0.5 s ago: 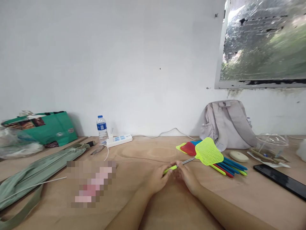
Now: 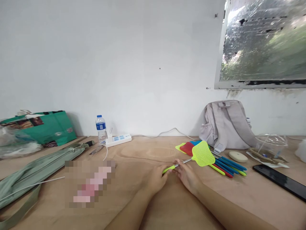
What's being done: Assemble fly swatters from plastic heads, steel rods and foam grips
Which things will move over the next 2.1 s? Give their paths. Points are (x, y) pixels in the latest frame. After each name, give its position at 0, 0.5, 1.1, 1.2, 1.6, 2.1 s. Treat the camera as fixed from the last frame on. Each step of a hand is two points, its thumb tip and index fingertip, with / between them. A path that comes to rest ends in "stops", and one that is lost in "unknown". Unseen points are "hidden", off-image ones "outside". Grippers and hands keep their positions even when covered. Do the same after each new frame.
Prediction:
neon yellow fly swatter: (193, 159) (196, 163) (192, 168) (192, 168) (192, 167) (196, 154)
left hand: (171, 170)/(175, 165) (174, 177)/(176, 173) (182, 187)/(184, 186) (181, 188)/(184, 186) (182, 189)/(186, 185) (181, 175)/(182, 172)
right hand: (178, 161)/(176, 161) (194, 155)/(196, 166) (192, 162)/(197, 173) (191, 163)/(197, 174) (190, 164)/(195, 174) (192, 150)/(195, 160)

